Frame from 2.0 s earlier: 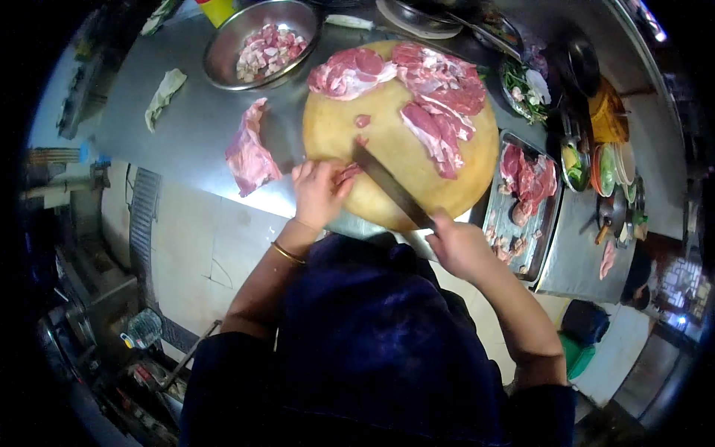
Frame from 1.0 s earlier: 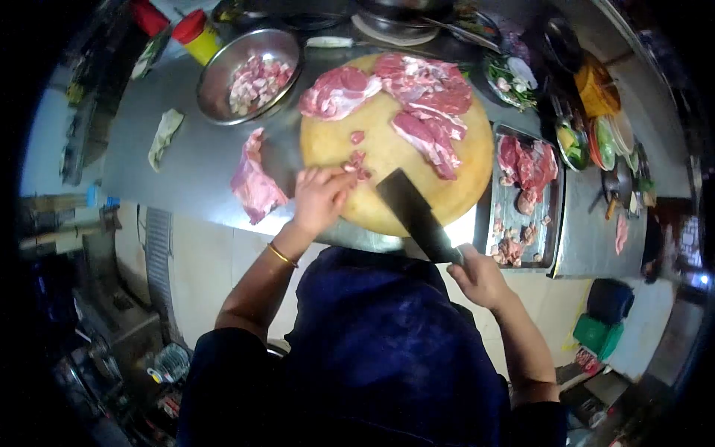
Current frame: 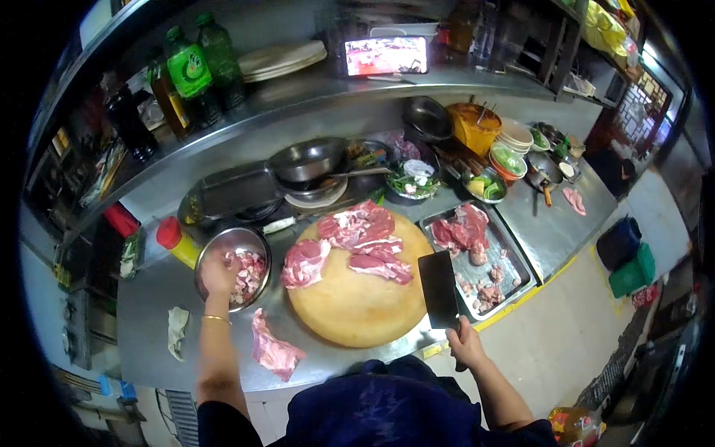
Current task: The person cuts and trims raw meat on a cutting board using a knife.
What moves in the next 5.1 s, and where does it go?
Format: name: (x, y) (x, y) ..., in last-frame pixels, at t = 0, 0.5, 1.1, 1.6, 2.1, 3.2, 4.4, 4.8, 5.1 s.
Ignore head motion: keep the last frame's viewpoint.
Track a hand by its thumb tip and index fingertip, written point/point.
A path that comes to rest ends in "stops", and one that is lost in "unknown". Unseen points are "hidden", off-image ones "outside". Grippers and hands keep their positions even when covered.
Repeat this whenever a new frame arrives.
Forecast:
cleaver: (438, 289) (441, 287) (429, 281) (427, 280) (425, 279) (421, 278) (404, 283) (386, 295) (385, 299)
fat-edged slice of meat: (380, 266) (380, 266) (380, 275) (361, 280) (340, 286) (361, 309) hidden (386, 275) (388, 274)
left hand: (237, 260)/(227, 258) (356, 282)/(363, 270) (370, 278)/(370, 265) (367, 276)/(367, 266) (326, 279)/(335, 271) (363, 335)/(361, 326) (360, 321)/(359, 316) (358, 320)/(349, 308) (354, 318)/(347, 309)
right hand: (447, 331)/(455, 328) (450, 328)/(457, 327) (451, 314)/(459, 307) (451, 310)/(457, 303) (451, 308)/(459, 302) (449, 313)/(451, 305) (437, 309)/(438, 294) (431, 322)/(429, 309) (431, 325)/(428, 312)

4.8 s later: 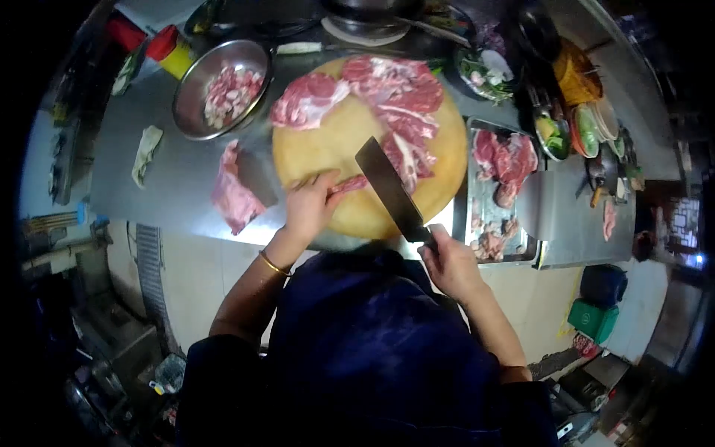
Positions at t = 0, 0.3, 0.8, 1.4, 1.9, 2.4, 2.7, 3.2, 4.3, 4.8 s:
cleaver: (389, 187) (385, 190) (353, 166) (377, 198) (384, 198) (359, 203) (339, 177) (441, 190) (462, 190) (463, 193)
fat-edged slice of meat: (401, 160) (404, 159) (404, 159) (404, 159) (404, 159) (404, 159) (404, 159) (404, 159) (404, 159) (331, 151)
left hand: (341, 197)/(337, 178) (337, 193)/(334, 180) (348, 190)/(346, 181) (341, 197)/(337, 188) (335, 200)/(329, 195) (331, 195)/(325, 194) (329, 198)/(328, 196) (359, 168)/(355, 168) (381, 145)/(373, 130) (332, 148)/(329, 137)
right hand: (423, 249)/(429, 233) (421, 252)/(426, 235) (384, 222)/(393, 209) (409, 263)/(418, 249) (414, 259)/(422, 245) (403, 258)/(405, 237) (377, 226)/(382, 206) (449, 253)/(461, 243) (458, 242)/(469, 242) (458, 245)/(468, 240)

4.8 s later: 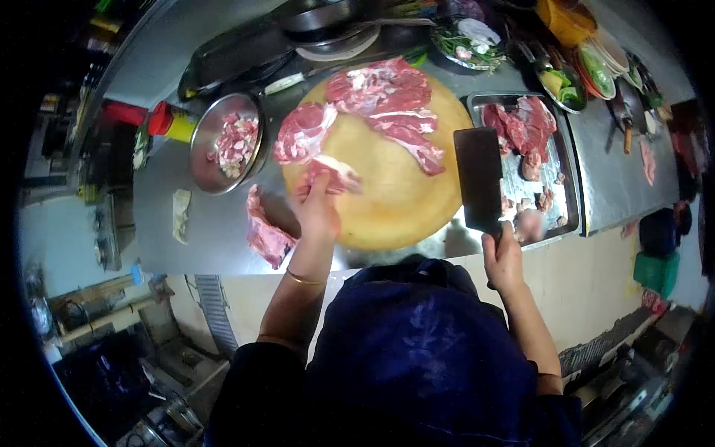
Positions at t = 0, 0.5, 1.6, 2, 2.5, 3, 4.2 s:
cleaver: (478, 180) (388, 192) (421, 158) (421, 154) (362, 188) (398, 154) (392, 214)
fat-edged slice of meat: (332, 177) (345, 193) (353, 157) (360, 155) (360, 155) (349, 130) (367, 134)
short strip of lean meat: hidden hidden (353, 205) (367, 219) (365, 223) hidden hidden
left hand: (332, 175)/(326, 165) (357, 226)/(356, 210) (348, 212)/(346, 194) (354, 205)/(351, 189) (356, 239)/(363, 224) (359, 228)/(356, 216) (364, 220)/(356, 202)
right hand: (484, 237)/(495, 229) (442, 244)/(447, 227) (459, 204)/(465, 188) (456, 205)/(463, 189) (425, 225)/(427, 205) (435, 198)/(443, 176) (411, 234)/(403, 212)

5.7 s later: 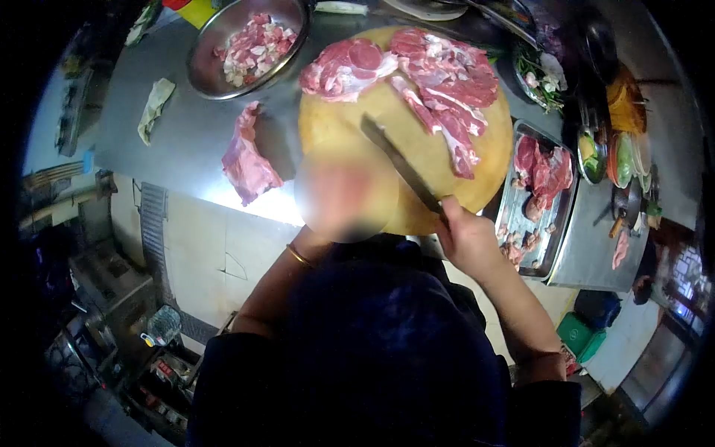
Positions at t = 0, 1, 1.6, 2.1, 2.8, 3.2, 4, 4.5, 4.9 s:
cleaver: (399, 163) (374, 185) (360, 166) (511, 186) (510, 199) (505, 197) (502, 190) (444, 180) (402, 174)
fat-edged slice of meat: (414, 104) (414, 104) (414, 104) (414, 104) (414, 104) (423, 111) (376, 159) (381, 167) (379, 167)
left hand: (363, 191)/(363, 172) (358, 190)/(355, 185) (352, 192)/(352, 186) (434, 163)/(423, 154) (260, 58)/(245, 27) (417, 111)/(428, 101) (368, 180)/(382, 145) (391, 181)/(379, 164) (380, 176)/(375, 165)
right hand: (439, 226)/(443, 204) (426, 243)/(433, 226) (402, 216)/(406, 193) (489, 241)/(504, 226) (488, 250)/(505, 237) (487, 250)/(498, 242) (496, 245)/(505, 231) (466, 258)/(475, 241) (440, 240)/(448, 222)

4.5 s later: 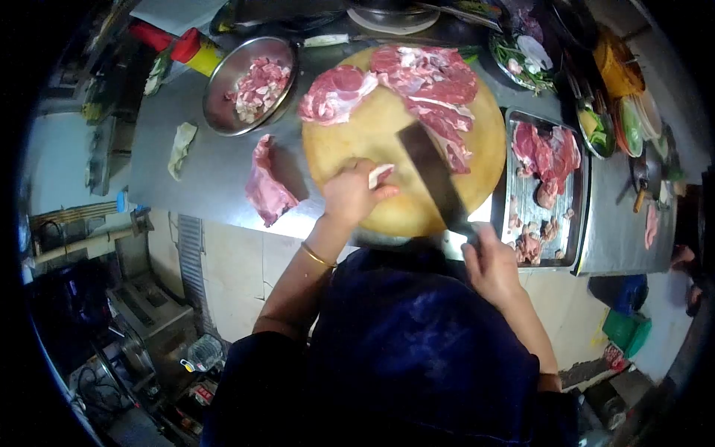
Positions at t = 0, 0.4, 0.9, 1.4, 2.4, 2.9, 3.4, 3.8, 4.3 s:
cleaver: (431, 175) (392, 176) (407, 174) (352, 158) (343, 159) (367, 192) (403, 197) (358, 200) (430, 198)
fat-edged slice of meat: (379, 175) (376, 175) (372, 178) (370, 180) (361, 193) (358, 198) (355, 195) (347, 205) (347, 187)
left hand: (388, 186)/(375, 173) (377, 183)/(372, 174) (370, 193)/(367, 180) (371, 190)/(371, 180) (362, 198)/(356, 190) (360, 200)/(356, 194) (356, 201)/(346, 195) (352, 208)/(347, 202) (341, 192)/(340, 181)
right hand: (465, 248)/(472, 230) (436, 232)/(441, 214) (448, 221)/(450, 203) (402, 205)/(404, 188) (390, 204)/(391, 183) (412, 239)/(416, 222) (443, 251)/(447, 233) (400, 246)/(403, 225) (455, 260)/(464, 248)

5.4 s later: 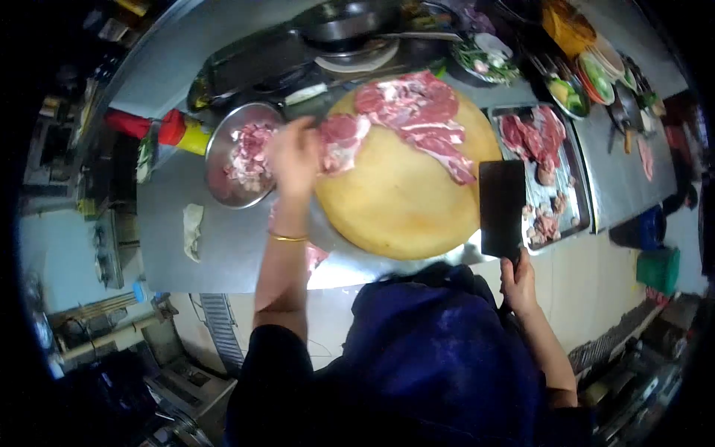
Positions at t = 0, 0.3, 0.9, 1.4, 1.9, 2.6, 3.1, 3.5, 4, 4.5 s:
cleaver: (502, 208) (500, 208) (495, 198) (484, 188) (449, 201) (447, 213) (429, 221) (393, 208) (463, 205) (451, 219)
long slice of red meat: (445, 155) (453, 164) (374, 167) (358, 185) (405, 202) (407, 203) (412, 194) (411, 195) (405, 183) (411, 182)
narrow strip of marbled meat: hidden hidden hidden hidden hidden hidden (405, 237) (406, 236) (406, 235) (385, 215)
left hand: (330, 138)/(327, 122) (458, 163)/(466, 156) (374, 152)/(381, 152) (359, 173)/(358, 163) (394, 228)/(394, 214) (414, 240)/(417, 227) (392, 230)/(395, 219) (390, 233)/(391, 226) (394, 224)/(396, 213) (375, 226)/(369, 221)
right hand: (504, 262)/(513, 248) (501, 263)/(511, 251) (508, 250)/(516, 241) (512, 233)/(517, 223) (501, 242)/(503, 225) (501, 251)/(501, 237) (479, 263)/(481, 244) (440, 246)/(439, 228) (500, 250)/(505, 232) (494, 260)/(500, 242)

